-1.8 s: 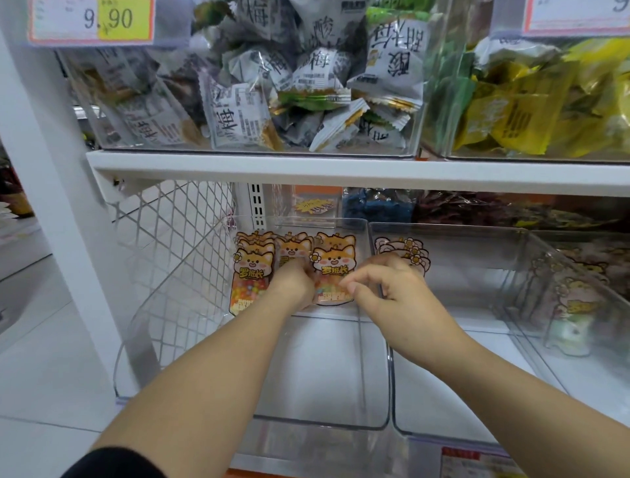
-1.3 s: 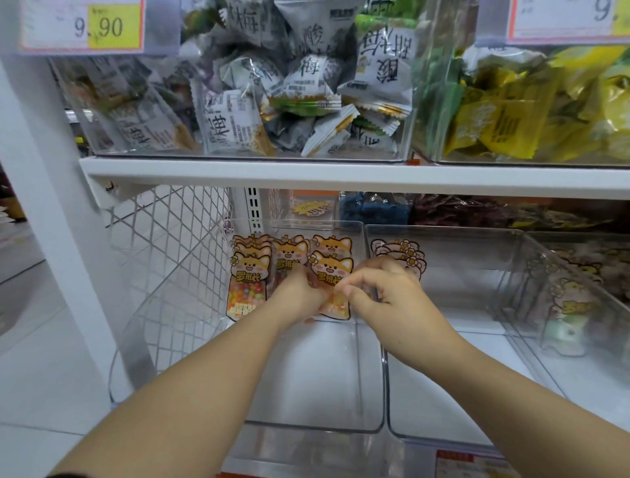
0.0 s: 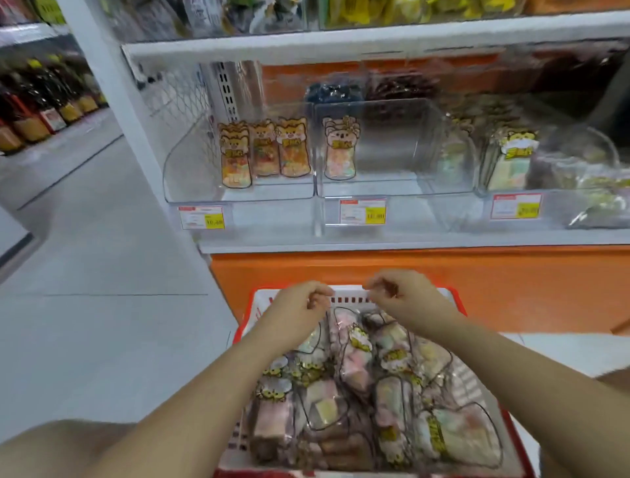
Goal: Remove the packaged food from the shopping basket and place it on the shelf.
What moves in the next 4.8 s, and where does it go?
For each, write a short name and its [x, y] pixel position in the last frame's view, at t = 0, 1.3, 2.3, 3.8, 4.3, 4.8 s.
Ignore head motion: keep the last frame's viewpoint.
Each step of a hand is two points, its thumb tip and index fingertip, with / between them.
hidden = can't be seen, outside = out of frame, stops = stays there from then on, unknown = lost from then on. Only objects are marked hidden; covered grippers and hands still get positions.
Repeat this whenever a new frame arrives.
pink marshmallow packets: [394, 350] [392, 321] [341, 330] [398, 282] [543, 155] [510, 133]
left hand: [324, 300]/[336, 295] [336, 353]/[337, 357] [340, 327]/[315, 301] [378, 262]/[365, 254] [543, 173]/[484, 147] [507, 143]/[473, 118]
right hand: [369, 295]/[364, 294] [399, 327]/[405, 322] [361, 320]/[356, 318] [385, 274]/[399, 252] [532, 142]/[525, 143] [497, 156]/[508, 135]

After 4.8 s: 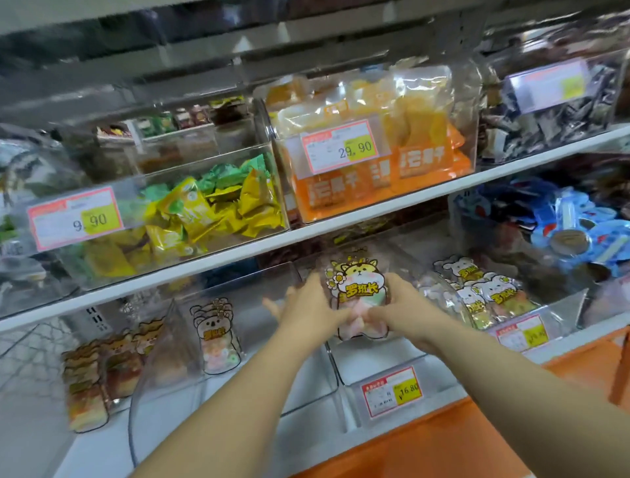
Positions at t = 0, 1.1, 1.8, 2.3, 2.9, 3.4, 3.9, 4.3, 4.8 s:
pink marshmallow packets: [358, 299] [350, 331] [346, 324] [343, 319] [342, 311] [344, 318] stops
left hand: [362, 306]/[327, 283] [341, 318]/[326, 280] [336, 314]/[328, 291] [350, 356]/[360, 345] [360, 342]/[361, 337] [317, 426]/[330, 400] outside outside outside
right hand: [359, 321]/[365, 291] [378, 352]/[382, 336] [372, 351]/[373, 347] [402, 330]/[389, 323] [403, 334]/[391, 320] [378, 412]/[367, 407] outside outside outside

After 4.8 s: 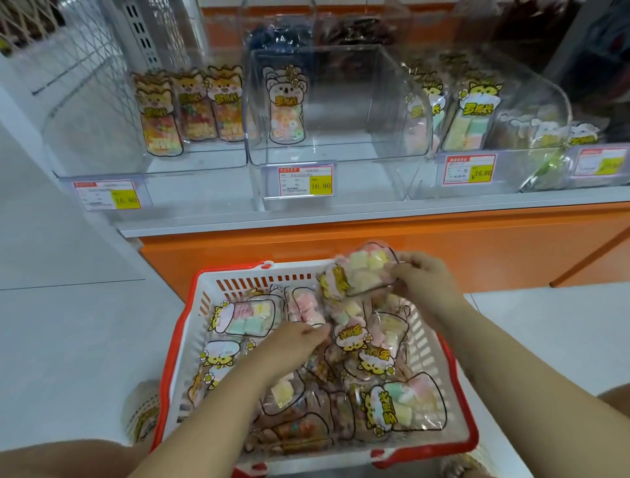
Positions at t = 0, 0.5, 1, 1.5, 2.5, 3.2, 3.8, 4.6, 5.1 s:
yellow marshmallow packet: [358, 273] [263, 291] [269, 303] [315, 325] [494, 91] [479, 126] [469, 134] hidden hidden
pastel marshmallow packet: [349, 323] [348, 322] [359, 296] [349, 333] [493, 94] [478, 127] [467, 137] [483, 121] [483, 121]
left hand: [331, 326]/[325, 353] [263, 295]/[268, 293] [266, 305]/[269, 302] [319, 301]/[319, 302] [499, 125]/[466, 64] [482, 145]/[473, 119] [468, 144]/[450, 147] [473, 156]/[483, 117] [293, 321]/[294, 300]
right hand: [385, 275]/[383, 271] [358, 334]/[360, 323] [372, 295]/[366, 288] [344, 292]/[337, 269] [508, 128]/[511, 85] [542, 138]/[537, 116] [533, 138]/[526, 124] [483, 181]/[471, 172] [390, 330]/[376, 319]

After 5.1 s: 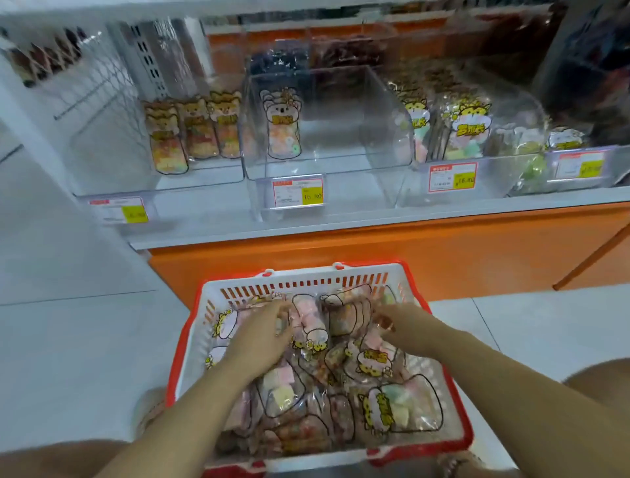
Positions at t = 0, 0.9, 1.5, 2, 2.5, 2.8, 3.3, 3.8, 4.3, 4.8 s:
fox candy packet bunch: [346, 313] [345, 314] [334, 289] [300, 284] [327, 290] [316, 296] [320, 298] [212, 163] [205, 140] [241, 146]
left hand: [292, 326]/[293, 306] [283, 365]/[280, 338] [304, 295]/[318, 319] [307, 291]/[307, 271] [290, 283]/[297, 268] [303, 305]/[293, 283] [327, 311]/[308, 272] [215, 186]/[191, 144] [212, 157]/[196, 144] [245, 152]/[214, 142]
right hand: [386, 334]/[373, 324] [344, 320]/[358, 323] [347, 294]/[355, 302] [319, 329]/[312, 278] [332, 288]/[336, 286] [334, 303]/[330, 299] [317, 290]/[309, 276] [205, 163]/[211, 134] [233, 128]/[233, 113] [232, 123]/[227, 123]

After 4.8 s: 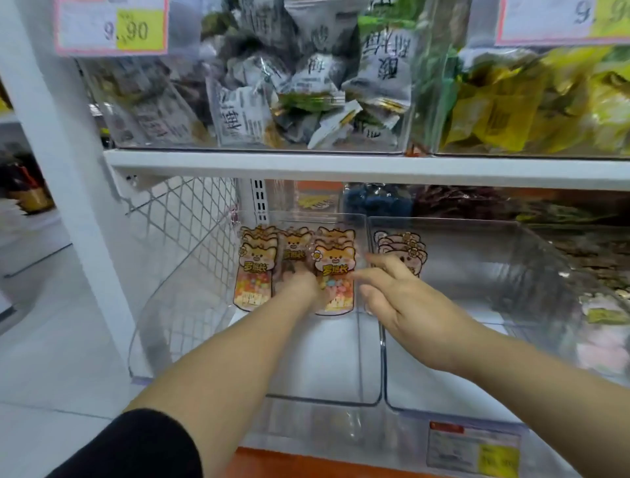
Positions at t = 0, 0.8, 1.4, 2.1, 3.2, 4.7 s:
left hand: [340, 290]/[303, 268] [338, 297]/[297, 269] [332, 287]/[299, 259] [326, 304]/[291, 274] outside outside
right hand: [361, 289]/[346, 277] [361, 286]/[346, 276] [362, 287]/[345, 276] [362, 284]/[345, 274] outside outside

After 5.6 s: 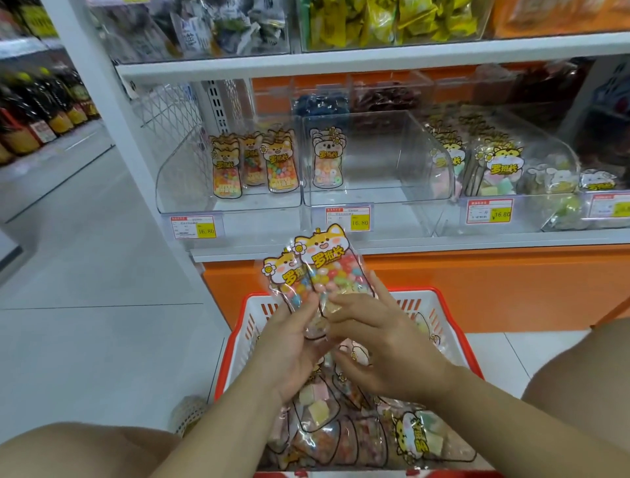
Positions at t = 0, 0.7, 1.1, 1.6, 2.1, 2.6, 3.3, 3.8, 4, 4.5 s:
fox candy packet bunch: [320, 278] [346, 297] [304, 268] [231, 165] [225, 163] [253, 172] [256, 173] [253, 170] stops
left hand: [319, 295]/[331, 286] [318, 290]/[320, 280] [326, 275]/[312, 259] [240, 182]/[222, 163] [234, 174]/[223, 167] [257, 176]/[246, 167] [246, 202]/[243, 180] [242, 196]/[244, 188] [252, 204]/[253, 194] [258, 204]/[262, 184]
right hand: [337, 344]/[331, 335] [365, 299]/[357, 295] [310, 261]/[296, 255] [241, 167]/[239, 156] [235, 166]/[230, 153] [247, 172]/[248, 150] [251, 172]/[256, 160] [252, 170]/[250, 139] [250, 171]/[248, 139] [290, 181]/[285, 177]

